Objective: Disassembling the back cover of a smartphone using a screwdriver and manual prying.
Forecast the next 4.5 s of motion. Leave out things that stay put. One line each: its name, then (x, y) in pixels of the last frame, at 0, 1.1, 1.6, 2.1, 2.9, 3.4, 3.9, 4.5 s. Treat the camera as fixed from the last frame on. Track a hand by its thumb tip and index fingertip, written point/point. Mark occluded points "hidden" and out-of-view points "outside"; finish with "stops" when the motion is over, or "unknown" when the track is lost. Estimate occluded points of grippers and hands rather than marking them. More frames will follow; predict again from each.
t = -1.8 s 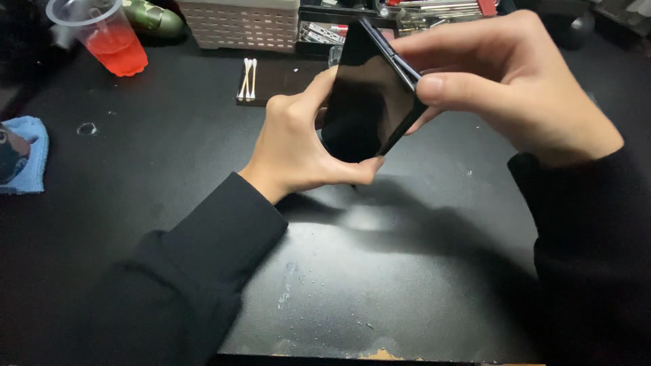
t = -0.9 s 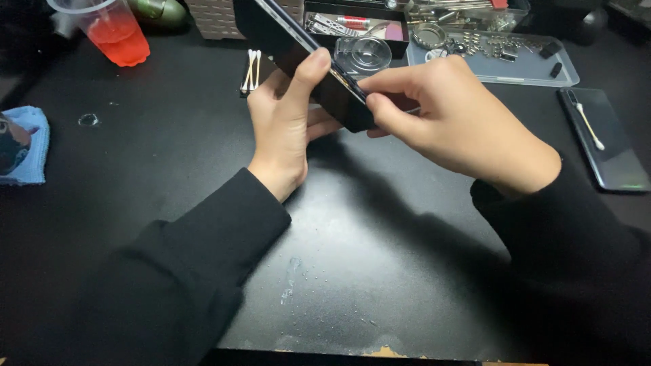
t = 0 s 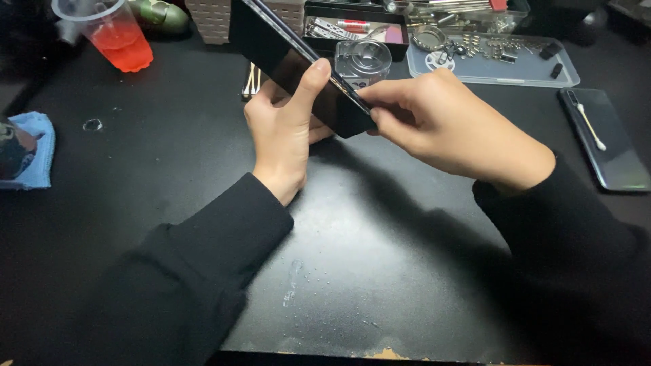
black smartphone with loose back cover: (300, 63) (297, 71) (298, 73) (288, 63) (239, 61) (234, 70) (238, 66) (234, 72)
red-handled screwdriver with long metal shaft: hidden hidden hidden hidden (429, 21) (373, 99) (382, 97) (385, 103)
left hand: (323, 65)/(317, 75) (314, 67)/(315, 82) (314, 68)/(312, 89) (297, 60)/(308, 77) (274, 43)/(260, 35) (266, 43)/(245, 40) (278, 48)/(263, 39) (292, 52)/(236, 57)
right hand: (370, 117)/(347, 117) (365, 118)/(339, 112) (371, 123)/(346, 112) (365, 85)/(343, 82) (351, 13)/(332, 2) (352, 98)/(328, 70) (356, 95)/(333, 76) (350, 96)/(333, 75)

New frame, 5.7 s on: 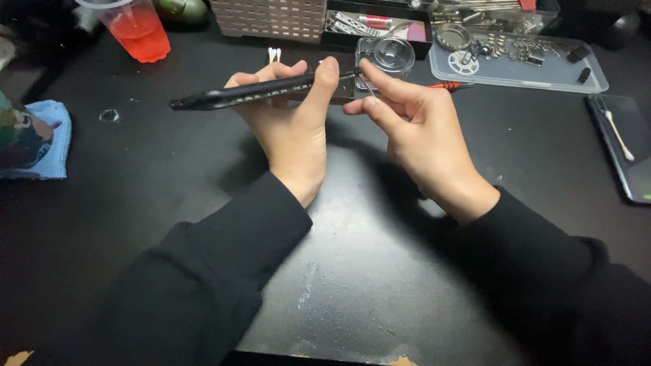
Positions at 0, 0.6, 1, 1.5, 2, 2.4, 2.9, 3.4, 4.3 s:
black smartphone with loose back cover: (270, 88) (273, 81) (266, 70) (259, 66) (267, 55) (268, 56) (269, 53) (272, 68) (268, 66)
red-handled screwdriver with long metal shaft: (392, 114) (390, 115) (394, 118) (388, 146) (379, 158) (379, 160) (394, 158) (390, 142) (401, 152)
left hand: (329, 68)/(263, 81) (336, 60)/(285, 51) (355, 75)/(274, 71) (349, 73)/(301, 64) (360, 84)/(302, 62) (358, 89)/(291, 67) (354, 93)/(293, 69) (348, 67)/(331, 71) (348, 67)/(324, 67)
right hand: (363, 99)/(363, 62) (366, 99)/(362, 70) (368, 103)/(358, 81) (366, 116)/(362, 63) (367, 128)/(369, 83) (368, 131)/(366, 88) (375, 132)/(359, 94) (374, 114)/(366, 64) (378, 115)/(362, 60)

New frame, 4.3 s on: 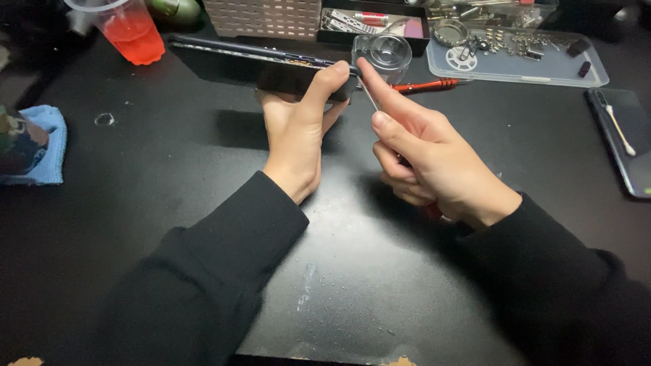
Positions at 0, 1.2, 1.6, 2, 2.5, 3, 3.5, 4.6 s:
black smartphone with loose back cover: (262, 67) (253, 59) (247, 58) (249, 55) (255, 65) (261, 68) (253, 70) (254, 78)
red-handled screwdriver with long metal shaft: (399, 153) (368, 156) (374, 154) (369, 154) (380, 141) (382, 149) (363, 162) (361, 162)
left hand: (343, 67)/(319, 68) (354, 74)/(277, 59) (347, 74)/(277, 59) (352, 74)/(278, 60) (347, 68)/(274, 52) (337, 77)/(291, 62) (329, 84)/(295, 67) (319, 88)/(268, 63)
right hand: (374, 116)/(358, 60) (357, 116)/(363, 69) (358, 115)/(358, 69) (358, 115)/(360, 71) (362, 102)/(358, 57) (365, 119)/(360, 59) (347, 134)/(350, 73) (351, 151)/(350, 93)

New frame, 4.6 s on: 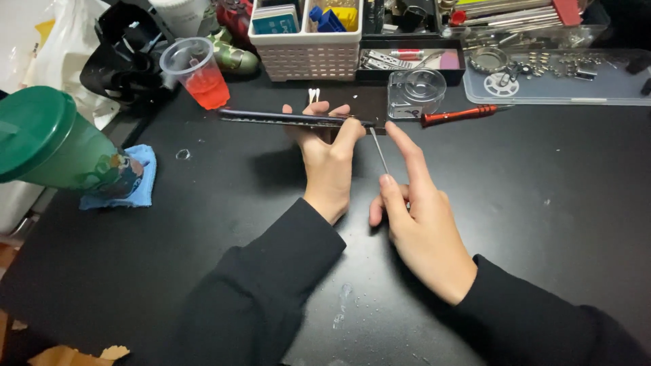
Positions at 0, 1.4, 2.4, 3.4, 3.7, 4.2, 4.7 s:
black smartphone with loose back cover: (300, 120) (308, 114) (313, 117) (316, 125) stops
red-handled screwdriver with long metal shaft: (394, 191) (404, 181) stops
left hand: (355, 126)/(312, 106) (374, 128)/(336, 120) (378, 124)/(335, 115) (385, 128)/(334, 117) (388, 127)/(330, 111) (385, 124)/(322, 111) (386, 122)/(321, 108)
right hand: (384, 182)/(383, 130) (395, 174)/(389, 125) (400, 172)/(394, 126) (395, 167)/(399, 117) (396, 165)/(409, 114) (393, 165)/(396, 116) (393, 167)/(395, 119)

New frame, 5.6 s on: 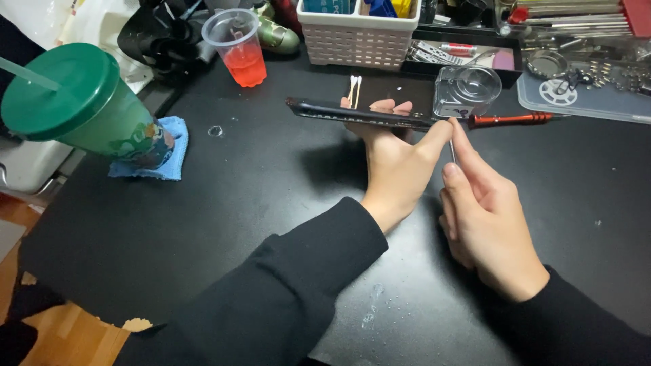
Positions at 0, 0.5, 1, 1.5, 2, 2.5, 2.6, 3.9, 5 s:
left hand: (445, 123)/(387, 103) (443, 125)/(393, 108) (454, 125)/(390, 105) (453, 126)/(369, 94) (447, 126)/(387, 106) (452, 124)/(392, 103) (456, 125)/(395, 102) (454, 122)/(379, 93) (438, 116)/(365, 94)

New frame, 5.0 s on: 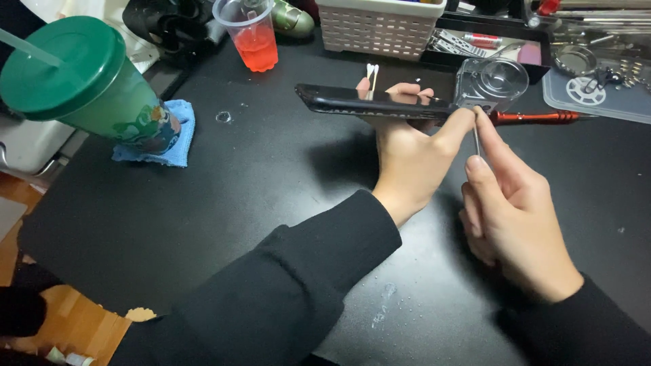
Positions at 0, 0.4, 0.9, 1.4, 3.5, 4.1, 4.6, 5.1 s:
black smartphone with loose back cover: (381, 105) (373, 100) (413, 104) (419, 98) (533, 135) (549, 182) (555, 198) (536, 178)
red-handled screwdriver with long metal shaft: (482, 175) (501, 167) (462, 143) stops
left hand: (466, 110)/(385, 83) (456, 109)/(383, 79) (492, 139)/(433, 105) (483, 143)/(435, 114) (557, 198)/(533, 75) (574, 258)/(547, 113) (562, 266)/(569, 129) (551, 253)/(563, 135)
right hand: (469, 160)/(477, 106) (489, 173)/(472, 154) (504, 147)/(487, 121) (494, 160)/(479, 147) (596, 110)/(585, 86) (573, 25)/(580, 100) (622, 23)/(604, 116) (629, 9)/(589, 110)

